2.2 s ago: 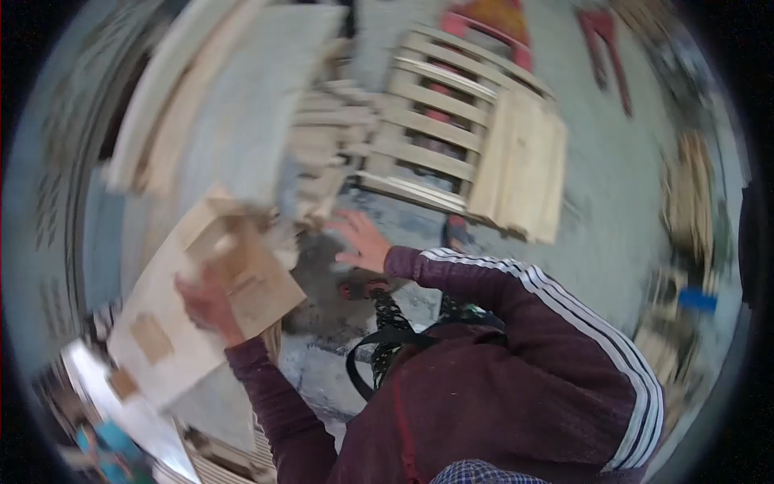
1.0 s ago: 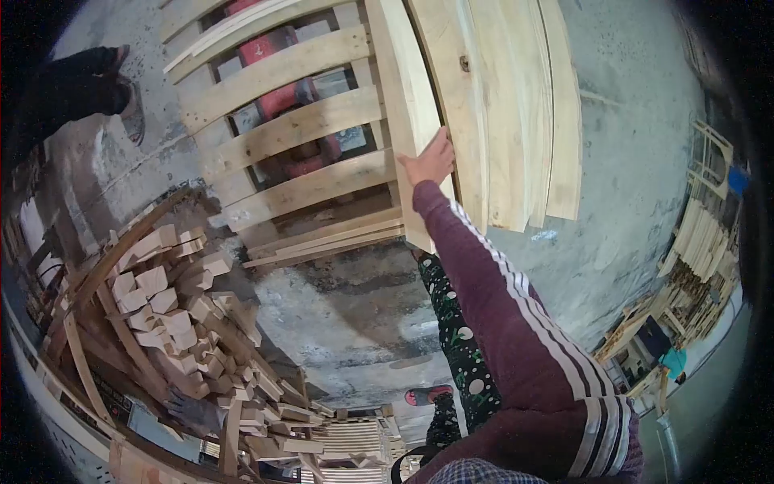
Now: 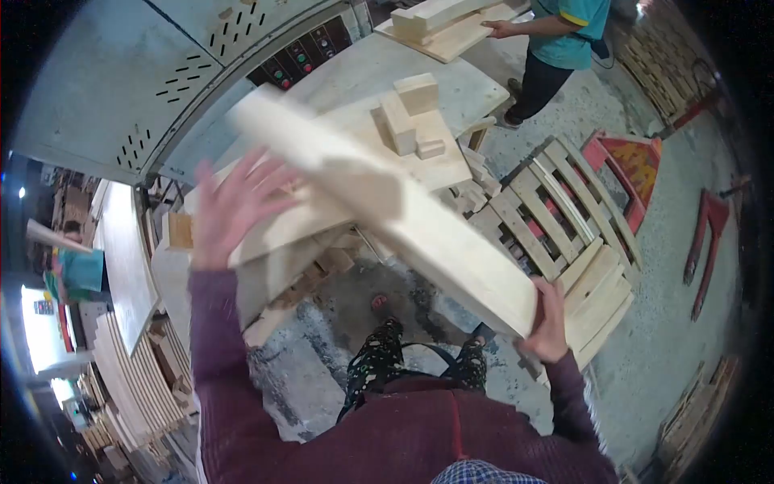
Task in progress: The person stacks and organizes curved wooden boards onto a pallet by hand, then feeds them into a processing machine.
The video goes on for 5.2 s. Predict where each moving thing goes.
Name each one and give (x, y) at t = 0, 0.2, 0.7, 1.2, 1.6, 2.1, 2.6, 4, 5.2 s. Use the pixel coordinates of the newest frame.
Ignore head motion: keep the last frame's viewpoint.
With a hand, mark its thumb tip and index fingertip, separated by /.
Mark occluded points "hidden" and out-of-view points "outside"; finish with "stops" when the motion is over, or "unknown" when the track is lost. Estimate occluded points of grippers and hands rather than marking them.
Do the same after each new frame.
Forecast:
wooden jig board with support blocks: (345, 151) (345, 151) (345, 151) (345, 151) (301, 159) (342, 76) (356, 67) stops
long pale wooden board: (393, 212) (252, 252) (253, 188) (259, 166) (279, 123) (329, 45) (336, 51) stops
left hand: (207, 161)/(269, 147) (129, 257)/(145, 245) (149, 261)/(155, 258) (160, 244)/(165, 242) (178, 226)/(182, 224) (238, 138)/(240, 141) (241, 175)/(219, 181) (219, 305)/(204, 308) (219, 306)/(204, 310)
right hand: (519, 337)/(535, 282) (402, 272)/(369, 219) (297, 189)/(265, 166) (320, 168)/(304, 133) (359, 117)/(336, 84) (417, 39)/(395, 12) (405, 54)/(396, 17) (371, 204)/(380, 159) (376, 206)/(377, 159)

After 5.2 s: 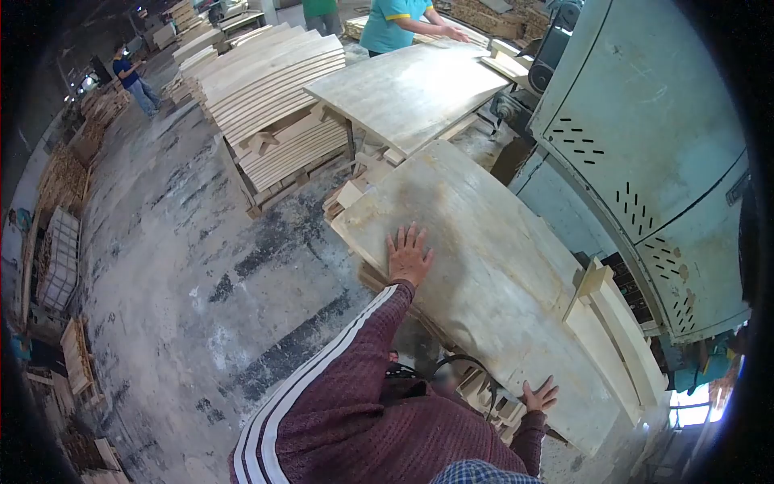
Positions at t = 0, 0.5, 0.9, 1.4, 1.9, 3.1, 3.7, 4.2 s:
wooden jig board with support blocks: (510, 65) (510, 65) (510, 65) (510, 65) (510, 65) (510, 65) (519, 165) (546, 277)

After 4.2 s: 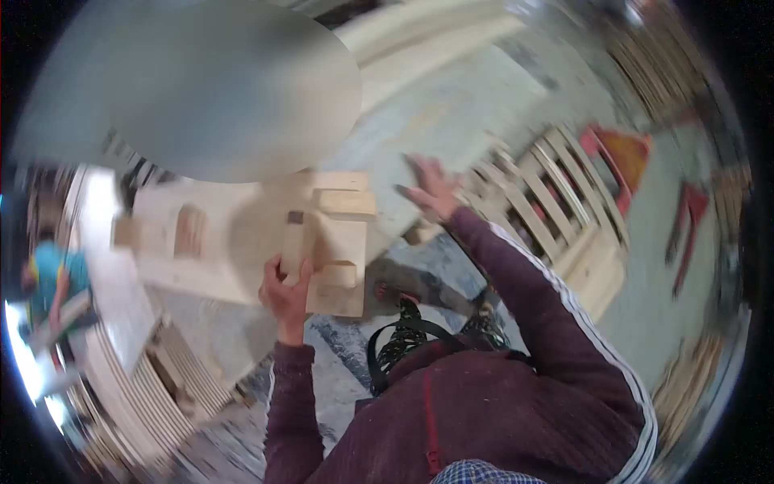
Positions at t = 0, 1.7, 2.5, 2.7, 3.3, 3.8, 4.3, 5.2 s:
wooden jig board with support blocks: (248, 242) (385, 124) (349, 201) (349, 201) (349, 201) (349, 201) (341, 223) (342, 207)
long pale wooden board with dark knot: hidden (576, 261) (672, 212) (591, 301) (348, 232) (347, 200) (326, 212) (334, 188)
left hand: (306, 263)/(281, 260) (497, 164)/(471, 158) (633, 259)/(617, 234) (529, 329)/(505, 295) (112, 287)/(122, 276) (151, 264)/(149, 254) (158, 259)/(163, 249) (174, 261)/(184, 252)
right hand: (405, 193)/(412, 158) (562, 268)/(568, 277) (631, 264)/(669, 237) (600, 265)/(607, 260) (370, 227)/(337, 193) (390, 220)/(359, 170) (405, 226)/(405, 169) (443, 181)/(436, 131)

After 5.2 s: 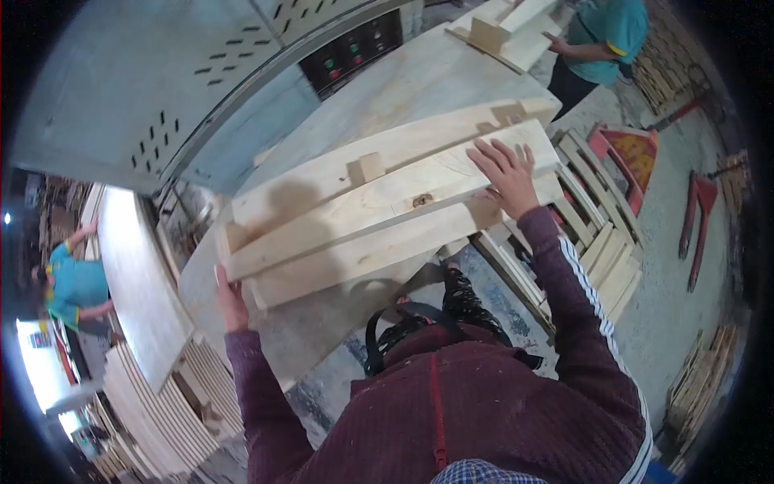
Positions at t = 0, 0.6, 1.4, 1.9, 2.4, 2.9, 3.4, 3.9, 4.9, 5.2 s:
wooden jig board with support blocks: (387, 218) (418, 110) (437, 75) stops
long pale wooden board with dark knot: (393, 200) (432, 81) (439, 49) stops
left hand: (219, 270)/(226, 261) (292, 194)/(295, 199) (342, 161)/(309, 170) (303, 347)/(277, 360) (298, 332)/(281, 347) (294, 332)/(276, 343) stops
right hand: (485, 192)/(479, 148) (494, 71)/(473, 40) (498, 69)/(493, 37) (461, 241)/(450, 193) (475, 225)/(469, 177) (468, 225)/(460, 174) (470, 226)/(463, 174) unknown

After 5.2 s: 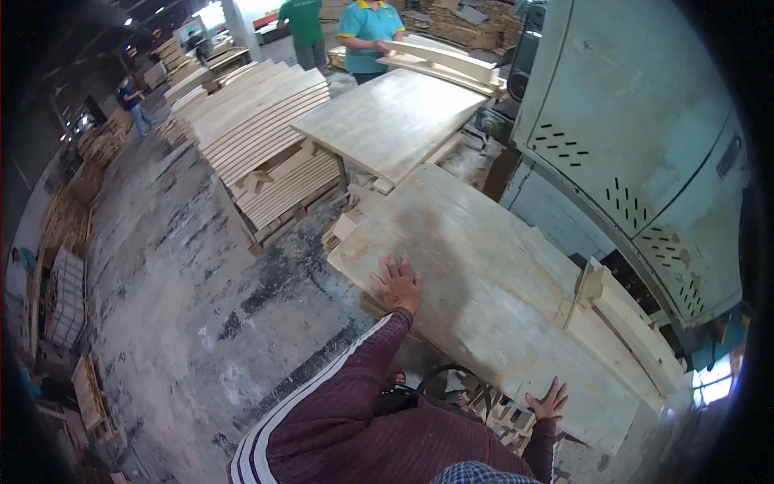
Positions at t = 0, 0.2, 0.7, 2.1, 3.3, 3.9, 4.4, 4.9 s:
wooden jig board with support blocks: (441, 73) (441, 73) (441, 73) (546, 278) hidden (551, 360) (533, 354) (533, 354)
long pale wooden board: hidden hidden hidden outside outside outside (557, 462) (576, 360)
left hand: (420, 275)/(405, 258) (418, 275)/(404, 257) (417, 273)/(403, 256) (505, 292)/(495, 274) (605, 386)/(605, 367) (588, 372)/(590, 355) (599, 398)/(594, 379) (461, 191)/(459, 197)
right hand: (524, 400)/(558, 381) (523, 401)/(557, 381) (522, 401)/(556, 381) (536, 382)/(562, 373) outside outside outside (551, 378)/(570, 351)

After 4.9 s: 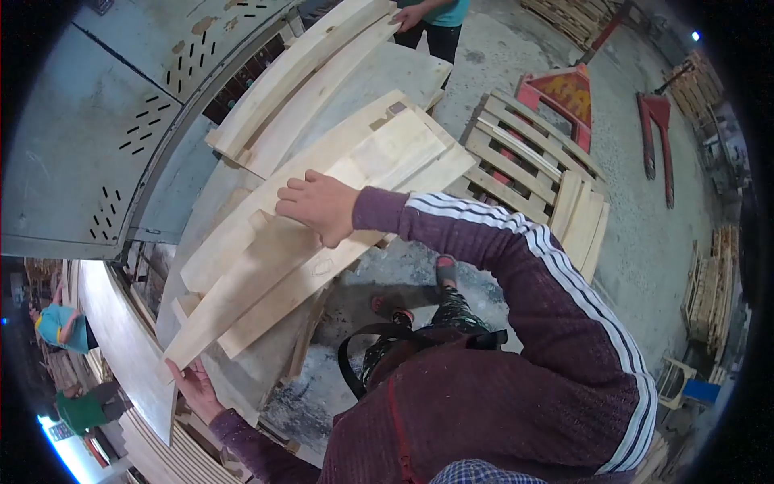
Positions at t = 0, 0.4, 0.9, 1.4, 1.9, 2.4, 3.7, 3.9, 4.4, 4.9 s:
wooden jig board with support blocks: (317, 236) (317, 236) (286, 263) (291, 230) (299, 126) (301, 62) (277, 112) stops
long pale wooden board: (296, 230) (298, 224) (243, 301) (264, 228) (303, 101) (298, 34) (281, 81) stops
left hand: (166, 359)/(172, 349) (188, 344)/(177, 337) (197, 344)/(192, 333) (190, 330)/(190, 321) (190, 274)/(194, 270) (212, 167)/(217, 170) (245, 360)/(231, 373) stops
right hand: (334, 235)/(296, 214) (347, 218)/(307, 201) (370, 216)/(356, 165) (351, 177)/(388, 132) (346, 98)/(373, 63) (343, 28)/(358, 7) (366, 221)/(352, 166) (370, 221)/(350, 163) (379, 218)/(360, 159) (370, 228)/(352, 166)

